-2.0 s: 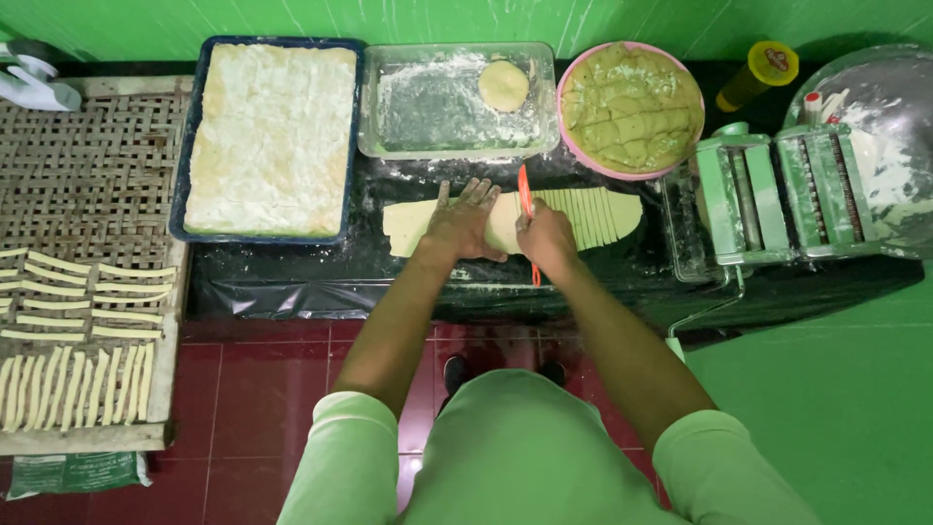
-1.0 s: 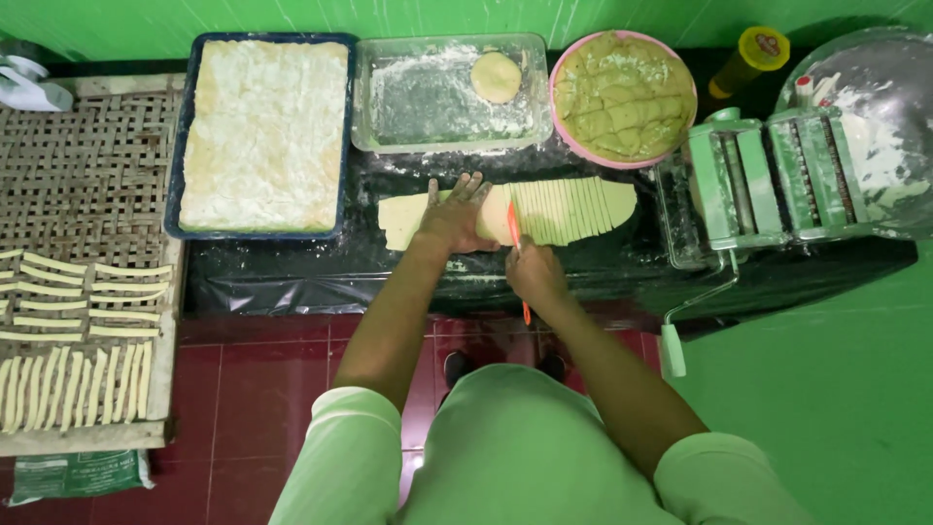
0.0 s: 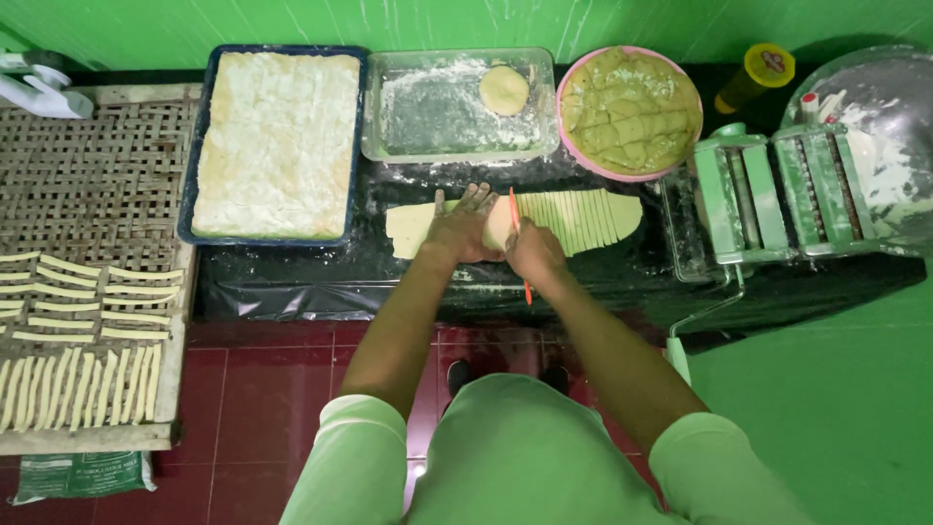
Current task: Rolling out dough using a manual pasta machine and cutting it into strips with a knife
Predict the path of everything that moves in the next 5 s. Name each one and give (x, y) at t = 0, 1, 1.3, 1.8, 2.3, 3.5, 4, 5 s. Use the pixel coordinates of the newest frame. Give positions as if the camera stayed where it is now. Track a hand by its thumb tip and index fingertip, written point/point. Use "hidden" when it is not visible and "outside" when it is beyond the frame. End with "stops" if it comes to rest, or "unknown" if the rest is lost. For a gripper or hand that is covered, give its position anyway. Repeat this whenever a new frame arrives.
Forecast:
orange knife: (518, 226) (518, 236) (523, 257) (523, 259) (515, 207) (518, 264) (518, 260) (507, 216)
right hand: (513, 237)/(519, 237) (514, 247)/(517, 244) (520, 267)/(523, 271) (521, 269)/(525, 273) (512, 213)/(517, 209) (519, 273)/(523, 274) (518, 271)/(523, 272) (499, 228)/(506, 222)

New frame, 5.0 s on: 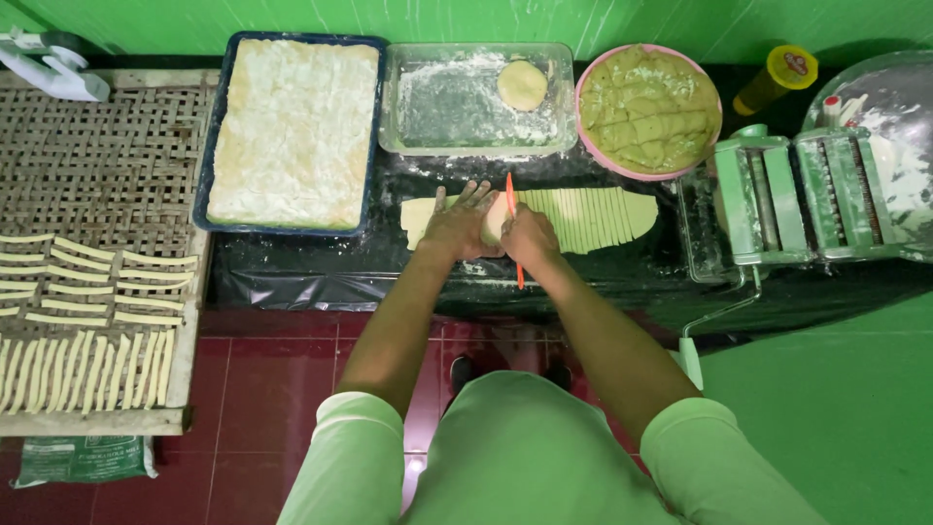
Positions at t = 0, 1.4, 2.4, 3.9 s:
orange knife: (513, 213) (515, 232) (512, 228) (510, 206)
right hand: (506, 225)/(512, 219) (511, 241)/(518, 239) (504, 243)/(511, 236) (504, 217)/(511, 211)

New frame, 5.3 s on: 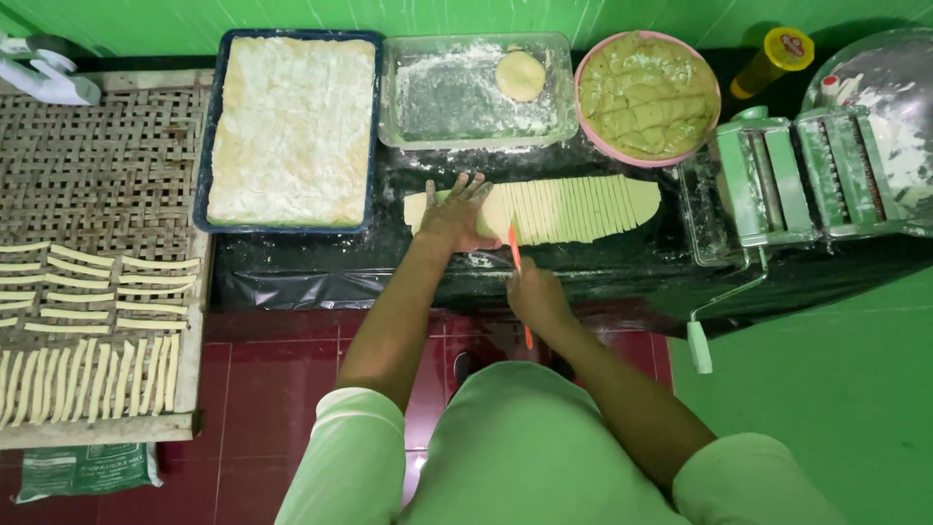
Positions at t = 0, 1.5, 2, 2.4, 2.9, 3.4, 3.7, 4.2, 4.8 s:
orange knife: (518, 265) (506, 211) (514, 243) (519, 273) (508, 219) (502, 202) (502, 207) (508, 241) (514, 255)
right hand: (517, 279)/(521, 278) (498, 227)/(508, 220) (511, 251)/(515, 254) (516, 283)/(523, 285) (503, 230)/(507, 229) (498, 213)/(505, 203) (491, 235)/(501, 224) (508, 247)/(511, 250) (512, 265)/(518, 269)

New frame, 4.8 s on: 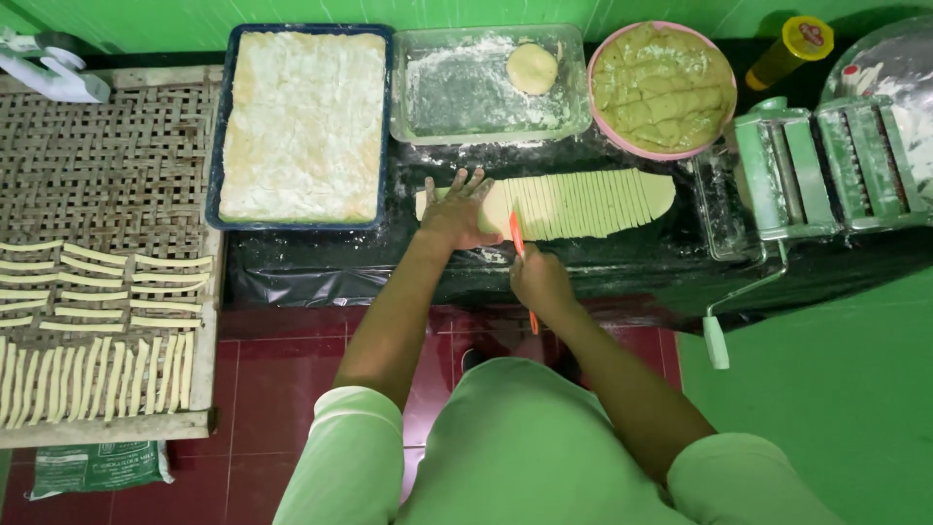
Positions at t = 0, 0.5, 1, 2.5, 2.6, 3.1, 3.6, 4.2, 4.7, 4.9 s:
orange knife: (520, 251) (505, 195) (502, 201) (508, 209) (503, 199) (503, 202) (509, 231) (518, 270) (505, 207) (504, 196)
right hand: (519, 261)/(524, 264) (500, 206)/(507, 201) (495, 218)/(503, 213) (503, 222)/(509, 220) (499, 211)/(506, 207) (496, 217)/(502, 213) (501, 251)/(511, 243) (517, 279)/(524, 282) (499, 221)/(507, 218) (498, 206)/(504, 206)

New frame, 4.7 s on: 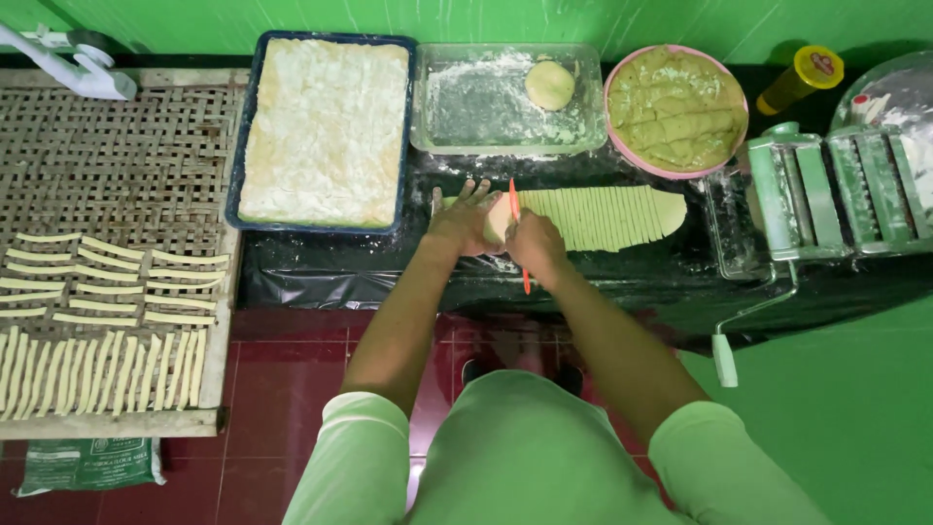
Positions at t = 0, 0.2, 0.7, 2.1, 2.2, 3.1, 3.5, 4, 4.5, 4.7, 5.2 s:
orange knife: (516, 217) (516, 206) (513, 223) (507, 209) (508, 208) (515, 258) (516, 264) (503, 208) (497, 215) (496, 214) (504, 251)
right hand: (510, 230)/(517, 228) (510, 216)/(515, 216) (505, 238)/(511, 240) (499, 222)/(507, 221) (502, 220)/(510, 218) (514, 265)/(517, 273) (513, 275)/(522, 279) (499, 217)/(508, 214) (487, 239)/(495, 231) (491, 230)/(496, 229) (500, 262)/(506, 264)

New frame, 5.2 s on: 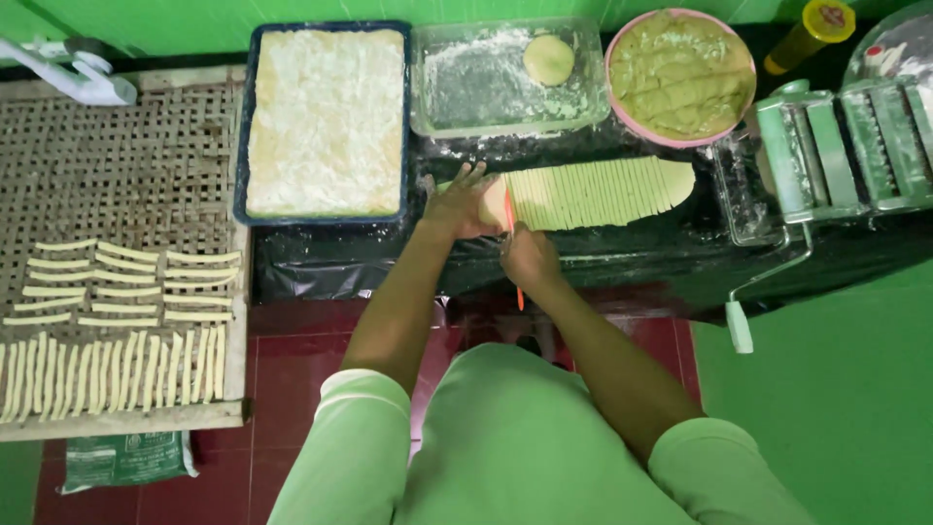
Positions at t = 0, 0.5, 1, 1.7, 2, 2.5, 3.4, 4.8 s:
orange knife: (512, 230) (517, 260) (506, 205) (504, 194) (508, 213) (515, 252) (504, 190) (515, 245)
right hand: (507, 241)/(514, 243) (516, 269)/(521, 272) (498, 222)/(508, 216) (498, 213)/(507, 203) (501, 228)/(511, 224) (514, 265)/(522, 265) (500, 197)/(507, 197) (511, 256)/(520, 261)

